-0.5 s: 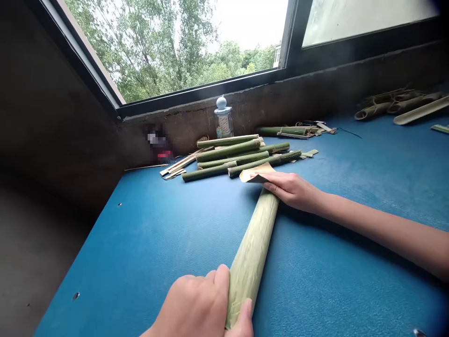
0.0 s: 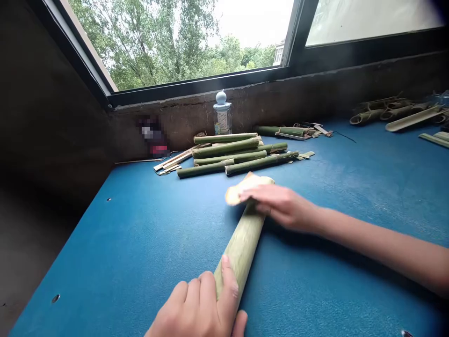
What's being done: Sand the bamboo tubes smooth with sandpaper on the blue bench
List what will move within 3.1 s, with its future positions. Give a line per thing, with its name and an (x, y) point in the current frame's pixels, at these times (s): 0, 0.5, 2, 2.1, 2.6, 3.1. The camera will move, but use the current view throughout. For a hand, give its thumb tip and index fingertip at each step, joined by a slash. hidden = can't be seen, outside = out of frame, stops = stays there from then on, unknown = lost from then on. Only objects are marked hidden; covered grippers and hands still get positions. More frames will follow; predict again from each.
thick pale green bamboo tube: (240, 249) (230, 248) (229, 233) (228, 236) (238, 239) (238, 230)
folded sheet of sandpaper: (247, 190) (231, 218) (254, 170) (251, 175) (238, 195) (252, 169)
right hand: (257, 209)/(238, 201) (255, 227)/(234, 220) (257, 191)/(243, 181) (258, 187)/(244, 178) (256, 203)/(238, 196) (254, 194)/(239, 185)

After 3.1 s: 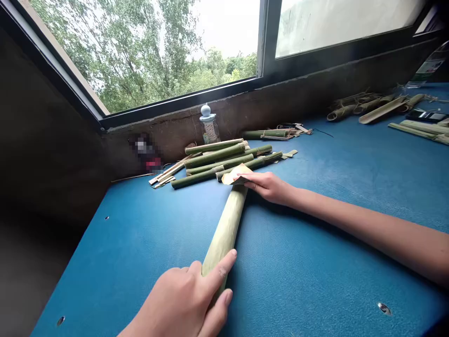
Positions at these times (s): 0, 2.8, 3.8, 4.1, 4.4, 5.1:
thick pale green bamboo tube: (226, 232) (228, 253) (250, 254) (280, 227) (248, 216) (246, 223)
folded sheet of sandpaper: (237, 175) (229, 190) (276, 154) (272, 155) (263, 169) (227, 234)
left hand: (223, 290)/(233, 255) (233, 336)/(236, 278) (246, 245)/(270, 226) (277, 238)/(259, 215) (222, 241)/(204, 238) (237, 282)/(216, 283)
right hand: (242, 197)/(228, 191) (238, 205)/(225, 203) (278, 155)/(284, 165) (276, 159)/(278, 166) (270, 174)/(263, 176) (239, 242)/(220, 240)

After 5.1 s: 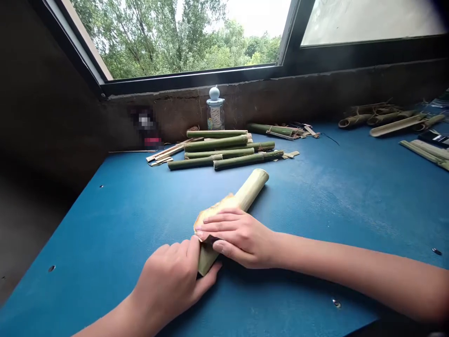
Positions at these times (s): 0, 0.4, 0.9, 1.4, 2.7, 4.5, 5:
thick pale green bamboo tube: (233, 212) (228, 213) (224, 215) (226, 217) (209, 207) hidden hidden
folded sheet of sandpaper: (213, 219) (209, 220) (214, 207) (246, 168) (244, 164) (229, 179) (217, 197)
left hand: (214, 261)/(196, 259) (207, 255)/(189, 257) (205, 253)/(186, 258) (206, 256)/(207, 228) (184, 229)/(178, 230) unknown
right hand: (223, 228)/(205, 223) (213, 243)/(194, 234) (222, 221)/(206, 215) (249, 165)/(254, 180) (246, 169)/(248, 179) (231, 200)/(219, 194) (225, 203)/(214, 200)

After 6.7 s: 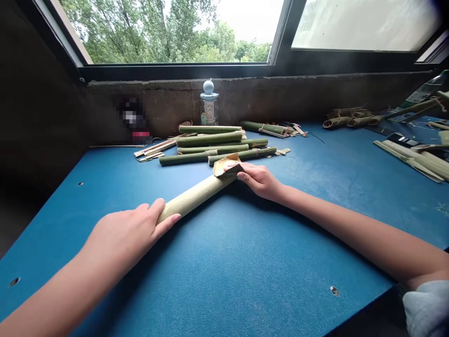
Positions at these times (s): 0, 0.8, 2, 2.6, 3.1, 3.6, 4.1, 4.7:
thick pale green bamboo tube: (194, 197) (196, 213) (215, 216) (210, 223) (222, 225) (205, 214) (215, 221) (216, 222)
folded sheet of sandpaper: (228, 167) (223, 168) (232, 168) (232, 172) stops
left hand: (174, 219)/(156, 222) (183, 235)/(164, 241) (198, 253)/(176, 253) (203, 245)/(177, 259) (211, 258)/(187, 256) (195, 245)/(175, 252) (202, 259)/(181, 244) (199, 253)/(178, 258)
right hand: (238, 174)/(228, 176) (231, 181)/(220, 180) (234, 168)/(248, 182) (237, 175)/(243, 186) (240, 169)/(248, 182) (239, 179)/(241, 185) (232, 175)/(233, 185) (241, 178)/(243, 187)

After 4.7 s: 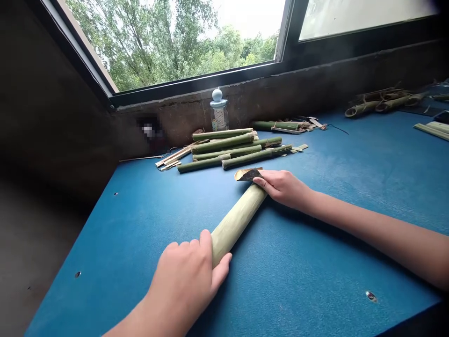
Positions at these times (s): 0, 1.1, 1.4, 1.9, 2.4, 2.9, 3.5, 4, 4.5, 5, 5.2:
thick pale green bamboo tube: (234, 223) (241, 223) (246, 225) (230, 209) (230, 210) (219, 216) (227, 217) (223, 219) (217, 219) (226, 218) (235, 224)
folded sheet of sandpaper: (248, 175) (253, 177) (277, 162) (265, 165) (247, 171) (249, 172) (255, 170) (246, 171) (259, 168) (243, 169) (244, 171)
left hand: (221, 252)/(202, 257) (229, 261)/(204, 252) (230, 262)/(206, 255) (215, 242)/(205, 227) (213, 247)/(206, 228) (208, 239)/(195, 238) (212, 253)/(198, 242) (211, 253)/(197, 249) (212, 245)/(194, 249) (218, 257)/(199, 248) (225, 267)/(211, 246)
right hand: (256, 179)/(259, 188) (257, 176)/(262, 187) (274, 155)/(291, 169) (267, 166)/(278, 180) (245, 172)/(251, 182) (254, 179)/(250, 183) (260, 157)/(253, 170) (249, 175)/(258, 187) (263, 161)/(264, 177) (243, 174)/(248, 184) (244, 167)/(257, 180)

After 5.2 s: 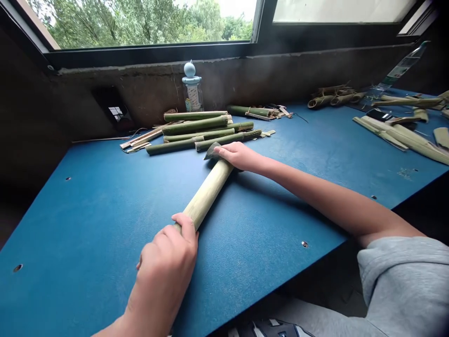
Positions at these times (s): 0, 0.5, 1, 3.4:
thick pale green bamboo tube: (202, 201) (231, 206) (220, 219) hidden
folded sheet of sandpaper: (213, 152) (241, 151) (224, 174) (219, 154)
left hand: (189, 239)/(178, 223) (232, 285)/(242, 265) (238, 295)/(229, 313) unknown
right hand: (213, 148)/(225, 161) (249, 153)/(245, 161) (235, 190)/(218, 188) (222, 154)/(223, 165)

